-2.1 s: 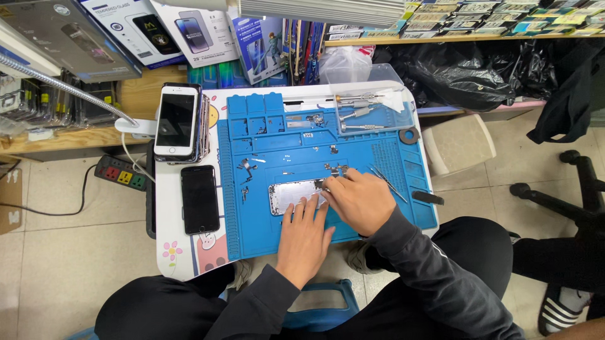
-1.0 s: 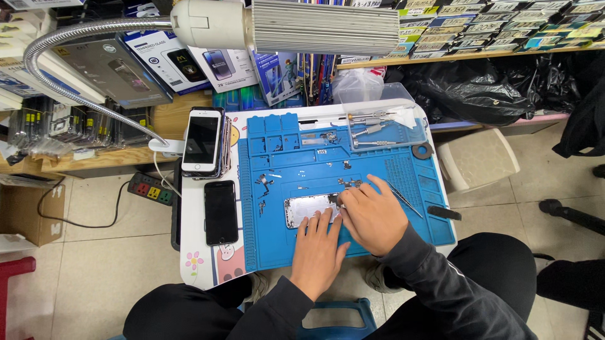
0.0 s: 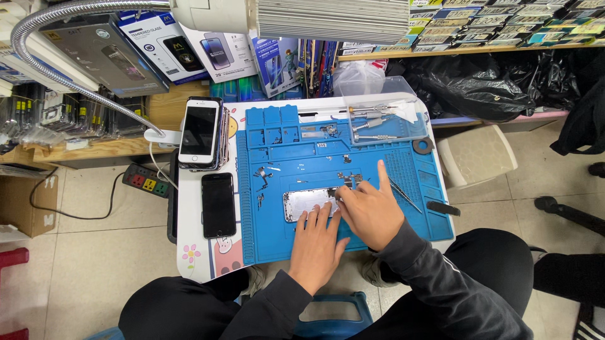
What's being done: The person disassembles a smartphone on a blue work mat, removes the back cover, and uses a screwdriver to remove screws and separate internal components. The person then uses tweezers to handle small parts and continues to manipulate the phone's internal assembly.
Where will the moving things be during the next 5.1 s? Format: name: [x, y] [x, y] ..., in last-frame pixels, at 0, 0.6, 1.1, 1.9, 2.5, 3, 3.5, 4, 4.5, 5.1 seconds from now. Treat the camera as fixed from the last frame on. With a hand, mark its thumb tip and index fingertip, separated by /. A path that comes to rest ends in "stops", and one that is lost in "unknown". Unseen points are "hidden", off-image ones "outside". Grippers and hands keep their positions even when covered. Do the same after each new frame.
light blue precision screwdriver: hidden hidden hidden hidden hidden hidden [361, 201] [399, 186] [425, 189] [419, 195]
right hand: [339, 202]/[344, 199] [341, 202]/[345, 198] [337, 203]/[339, 196] [339, 201]/[344, 198] [340, 199]/[342, 195] [343, 202]/[344, 195] [356, 195]/[353, 190] [391, 184]/[395, 178] [408, 174]/[421, 181] [433, 178]/[406, 187]

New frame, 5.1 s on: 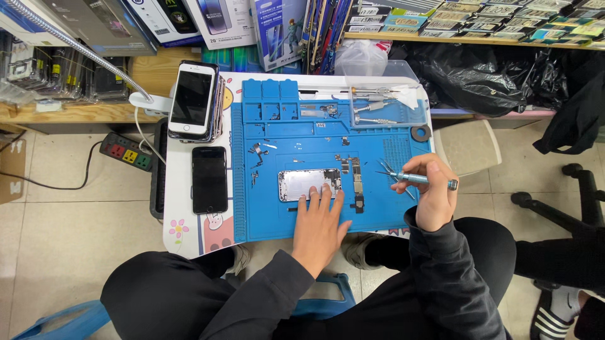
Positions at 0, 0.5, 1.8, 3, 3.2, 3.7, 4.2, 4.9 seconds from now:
light blue precision screwdriver: [419, 179] [413, 176] [415, 172] [409, 174] [403, 175] [374, 186] [371, 187] [378, 186]
left hand: [351, 221]/[339, 194] [349, 218]/[342, 190] [290, 216]/[282, 218] [314, 183]/[325, 190] [314, 178]/[326, 185] [327, 182]/[335, 185] [330, 185]/[337, 189] [330, 186]/[337, 191]
right hand: [435, 164]/[406, 171] [428, 158]/[397, 168] [398, 164]/[397, 169] [390, 168]/[384, 168] [386, 169]/[380, 171] [360, 183]/[356, 185] [356, 186]/[352, 187] [363, 183]/[359, 185]

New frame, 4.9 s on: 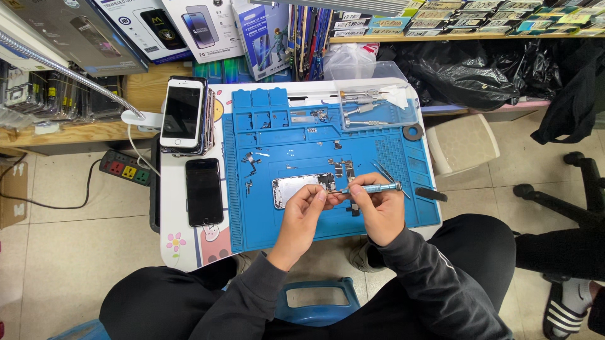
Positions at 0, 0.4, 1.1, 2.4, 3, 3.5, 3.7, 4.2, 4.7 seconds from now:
light blue precision screwdriver: [371, 189] [370, 188] [371, 189] [370, 187] [373, 179] [350, 184] [347, 185] [344, 187] [342, 189]
left hand: [322, 192]/[330, 195] [323, 191]/[331, 195] [325, 193]/[332, 196] [316, 190]/[327, 194] [326, 207]/[326, 196] [328, 210]/[327, 198] stops
right hand: [355, 186]/[352, 188] [354, 186]/[352, 188] [353, 186]/[349, 189] [351, 186]/[347, 188] [354, 179]/[355, 180] [338, 188]/[341, 187] [335, 188]/[339, 189] [333, 191]/[336, 191] [332, 193]/[335, 191]

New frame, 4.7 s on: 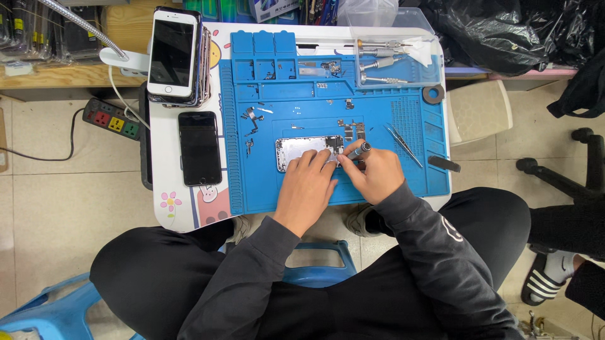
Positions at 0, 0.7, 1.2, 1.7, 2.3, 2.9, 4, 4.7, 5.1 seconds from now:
light blue precision screwdriver: [354, 154] [353, 155] [352, 155] [356, 159] [343, 160] hidden hidden hidden hidden

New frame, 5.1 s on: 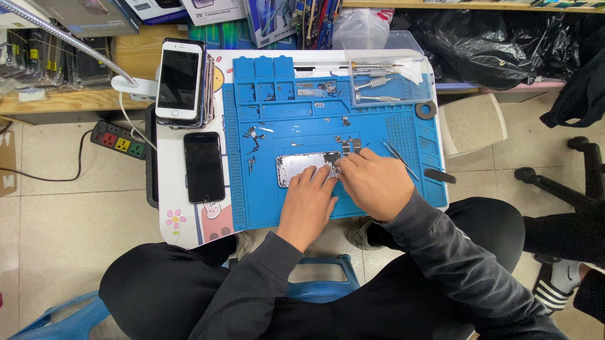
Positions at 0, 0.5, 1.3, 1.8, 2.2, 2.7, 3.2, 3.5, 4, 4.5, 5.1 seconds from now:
right hand: [341, 173]/[345, 168] [340, 175]/[343, 170] [341, 177]/[343, 173] [341, 175]/[341, 171] [340, 174]/[344, 172] [340, 175]/[343, 171] [341, 175]/[345, 173] [339, 175]/[345, 173] [340, 175]/[344, 171] [337, 175]/[342, 170] [356, 167]/[356, 157]

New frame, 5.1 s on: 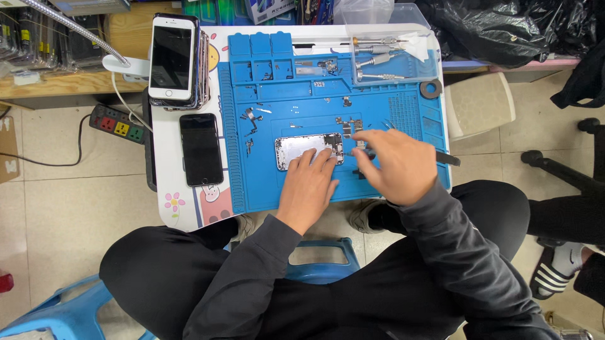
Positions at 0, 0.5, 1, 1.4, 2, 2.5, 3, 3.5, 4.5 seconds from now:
light blue precision screwdriver: [360, 149] [392, 148] [416, 140] [421, 133] [444, 122] [433, 122] [422, 112] stops
metal tweezers: [389, 126] [389, 126] [389, 126] [389, 126] [389, 126] [389, 126] [388, 142] [393, 133] [398, 138]
left hand: [335, 181]/[334, 161] [339, 182]/[339, 160] [341, 180]/[340, 159] [339, 179]/[339, 161] [348, 178]/[345, 158] [348, 179]/[343, 156] [275, 172]/[273, 170] [286, 177]/[281, 178] [304, 181]/[297, 179]
right hand: [358, 149]/[358, 138] [384, 143]/[386, 134] [402, 136]/[408, 132] [412, 128]/[418, 126] [444, 127]/[447, 117] [428, 122]/[432, 112] [399, 140]/[405, 138] [400, 132]/[404, 126] [393, 141]/[401, 133]

